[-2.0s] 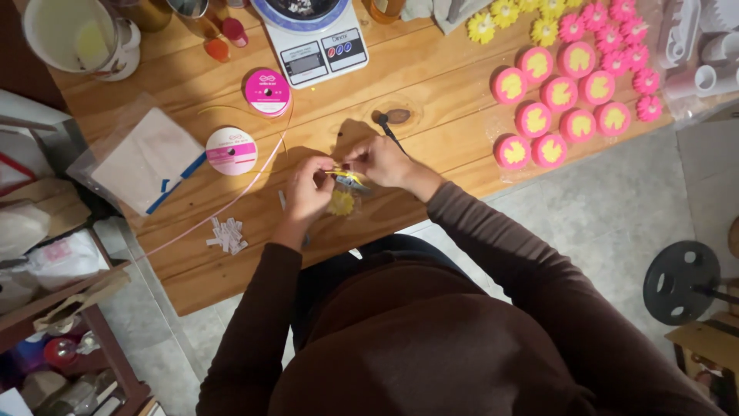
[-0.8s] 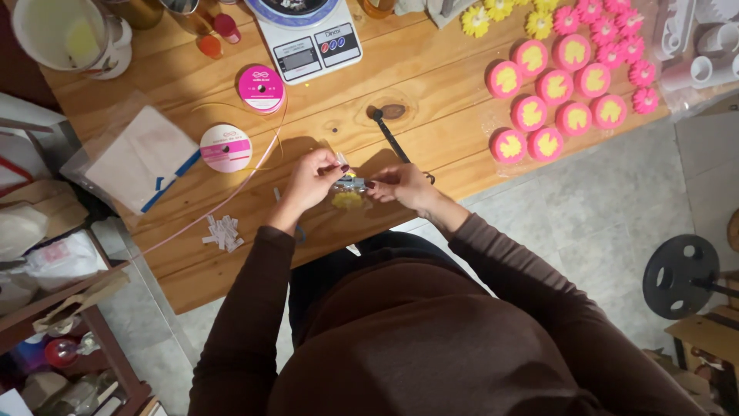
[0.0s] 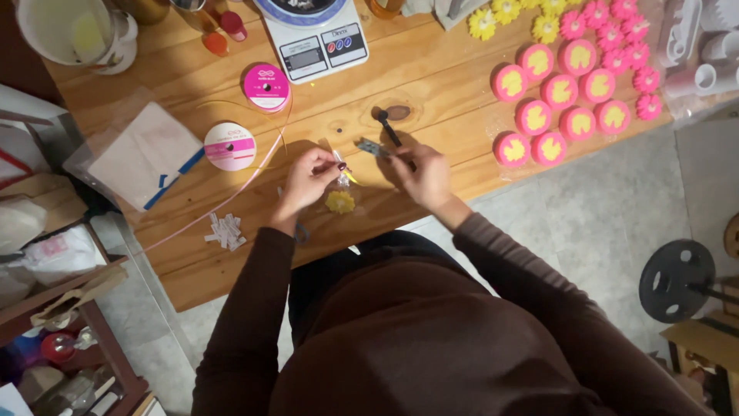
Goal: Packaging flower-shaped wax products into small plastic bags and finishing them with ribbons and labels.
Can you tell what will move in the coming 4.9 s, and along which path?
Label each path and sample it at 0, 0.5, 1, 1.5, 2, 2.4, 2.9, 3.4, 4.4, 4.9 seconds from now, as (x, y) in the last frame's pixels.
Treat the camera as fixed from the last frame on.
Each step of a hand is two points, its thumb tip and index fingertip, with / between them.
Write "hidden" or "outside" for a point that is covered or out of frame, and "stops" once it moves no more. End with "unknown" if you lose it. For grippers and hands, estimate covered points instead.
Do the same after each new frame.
yellow wax flower in clear bag with yellow ribbon: (341, 195) (340, 201) (341, 193) (343, 190) (346, 190) (345, 190) (349, 183) stops
right hand: (395, 160)/(400, 154) (346, 166)/(346, 164) (352, 163)/(350, 164) (352, 163)/(352, 164) (352, 163)/(350, 161) (350, 165)/(349, 162) (351, 157)/(351, 159) (348, 165)/(347, 162) (350, 179)/(354, 174) (355, 176)/(355, 170)

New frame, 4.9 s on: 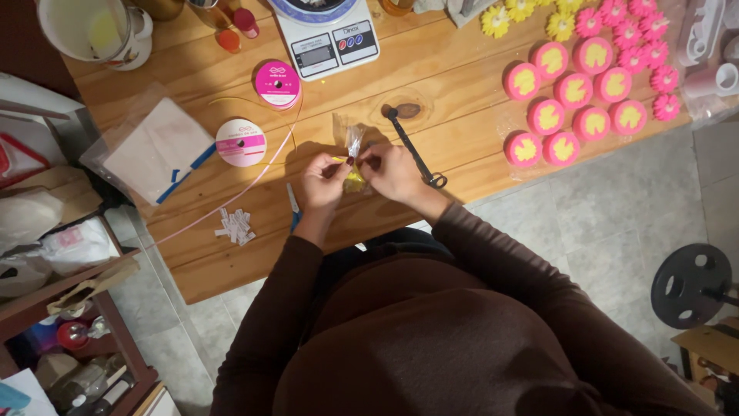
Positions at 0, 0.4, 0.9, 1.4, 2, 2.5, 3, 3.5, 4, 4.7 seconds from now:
yellow wax flower in clear bag with yellow ribbon: (354, 176) (353, 175) (353, 176) (354, 179) (355, 183) (355, 183) (353, 183) (371, 183) stops
left hand: (350, 161)/(343, 165) (350, 160)/(344, 163) (350, 160)/(345, 163) (350, 161)/(345, 166) (344, 164)/(343, 161) (336, 162)/(340, 159) (358, 162)/(356, 162) (371, 189)/(371, 189) (368, 186)/(368, 177) (359, 176)/(360, 176)
right hand: (362, 168)/(362, 162) (361, 170)/(362, 164) (358, 168)/(358, 164) (357, 170)/(358, 166) (369, 169)/(368, 167) (367, 170)/(370, 168) (368, 185)/(369, 180) (375, 181)/(372, 181) (377, 180)/(374, 177) (375, 178)/(374, 173)

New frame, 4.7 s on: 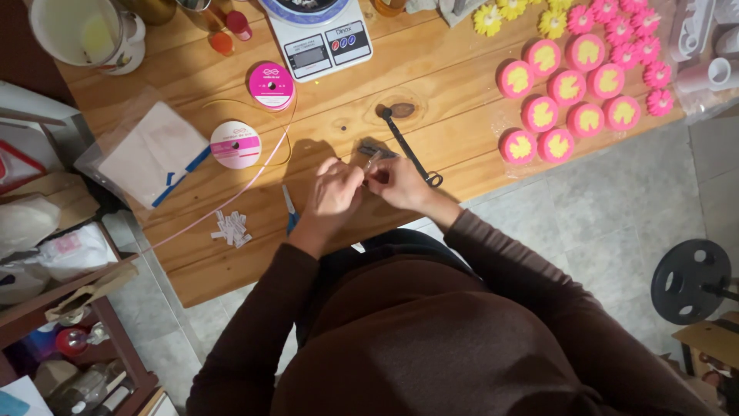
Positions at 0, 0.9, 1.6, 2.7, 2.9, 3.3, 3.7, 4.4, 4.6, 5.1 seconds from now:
yellow wax flower in clear bag with yellow ribbon: (365, 183) (359, 173) (358, 176) (348, 183) (349, 183) (350, 182) (352, 184) (349, 185) (348, 183) (355, 185)
left hand: (355, 180)/(355, 179) (359, 180)/(360, 175) (347, 176)/(349, 167) (331, 167)/(333, 161) (335, 159)/(337, 157) (344, 159)/(341, 150) (346, 165)/(343, 158) (344, 162)/(340, 162) (343, 162)/(337, 162) (352, 177)/(348, 166)
right hand: (371, 181)/(370, 176) (365, 177)/(368, 175) (368, 166)/(365, 166) (372, 171)/(366, 167) (373, 153)/(371, 149) (354, 154)/(359, 152) (351, 143)/(355, 138) (356, 177)/(355, 172) (357, 176)/(356, 166) (354, 162)/(349, 154)

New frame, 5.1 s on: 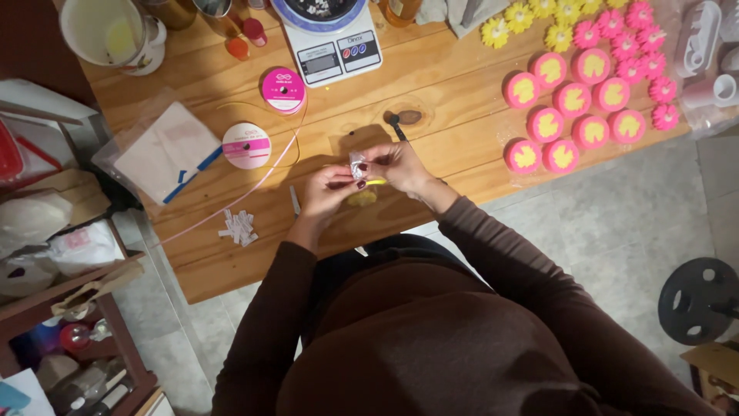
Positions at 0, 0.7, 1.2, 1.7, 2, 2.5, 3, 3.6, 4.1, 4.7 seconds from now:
left hand: (360, 183)/(357, 172) (351, 169)/(352, 165) (362, 176)/(356, 167) (358, 168)/(354, 164) (339, 168)/(335, 162) (354, 174)/(360, 168) (358, 166)/(355, 162) (350, 167)/(356, 162) (366, 184)/(365, 180) (364, 183)/(363, 183)
right hand: (363, 168)/(358, 160) (366, 167)/(370, 163) (367, 167)/(369, 165) (368, 175)/(370, 167) (374, 168)/(379, 163) (372, 161)/(369, 156) (369, 179)/(366, 170) (373, 167)/(369, 167) (383, 166)/(377, 165) (378, 182)/(377, 181)

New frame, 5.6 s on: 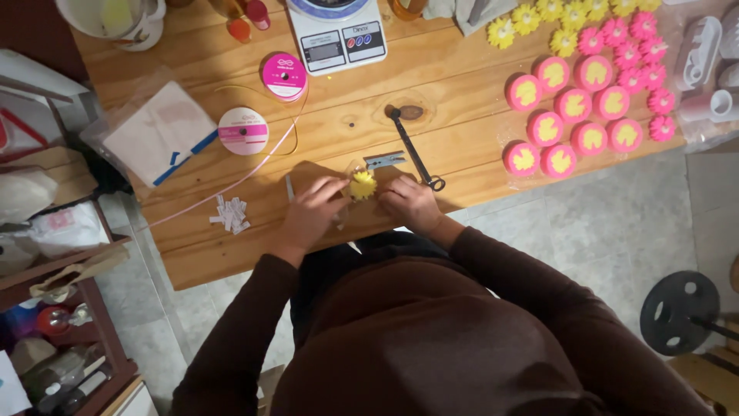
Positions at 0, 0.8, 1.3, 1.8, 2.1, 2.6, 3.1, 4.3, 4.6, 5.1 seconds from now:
yellow wax flower in clear bag with yellow ribbon: (363, 185) (323, 172) stops
small white label: hidden hidden (215, 211) (100, 319) (59, 332) (31, 337) (25, 320) (28, 341) (65, 321) (204, 267)
left hand: (338, 207)/(349, 199) (226, 216)/(215, 212) (209, 211)/(206, 210) (115, 298)/(127, 293) (75, 319)/(77, 301) (31, 328)/(38, 304) (18, 313)/(8, 289) (12, 354)/outside (0, 307)/outside outside
right hand: (383, 202)/(382, 198) (272, 217)/(261, 216) (259, 235)/(249, 227) (85, 325)/(99, 313) (48, 329)/(58, 321) (28, 336)/(49, 332) (32, 308)/(55, 301) (57, 316)/(59, 315) (66, 304)/(74, 306) (208, 251)/(212, 260)

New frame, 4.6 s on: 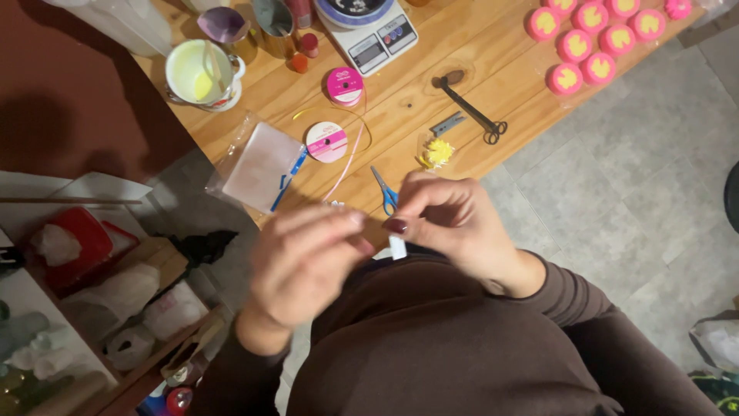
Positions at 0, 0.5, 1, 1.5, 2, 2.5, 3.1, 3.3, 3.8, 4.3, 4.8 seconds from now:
small white label: (397, 245) (428, 217) (427, 209) (419, 196) (409, 230) (425, 252) (447, 266) (447, 266) (447, 270) (444, 267) (446, 276)
left hand: (365, 237)/(361, 234) (194, 63)/(186, 41) (199, 68)/(200, 56) (246, 62)/(258, 77) (401, 242)/(403, 229) (418, 255)/(415, 241) (435, 274)/(434, 258) (436, 274)/(433, 260) (434, 278)/(433, 262) (434, 274)/(431, 260) (440, 278)/(432, 268)
right hand: (396, 230)/(399, 233) (427, 203)/(433, 208) (425, 197)/(432, 202) (427, 186)/(426, 185) (410, 240)/(419, 216) (422, 241)/(452, 237) (440, 253)/(466, 254) (441, 254)/(466, 254) (445, 264)/(464, 260) (441, 259)/(463, 256) (439, 273)/(468, 262)

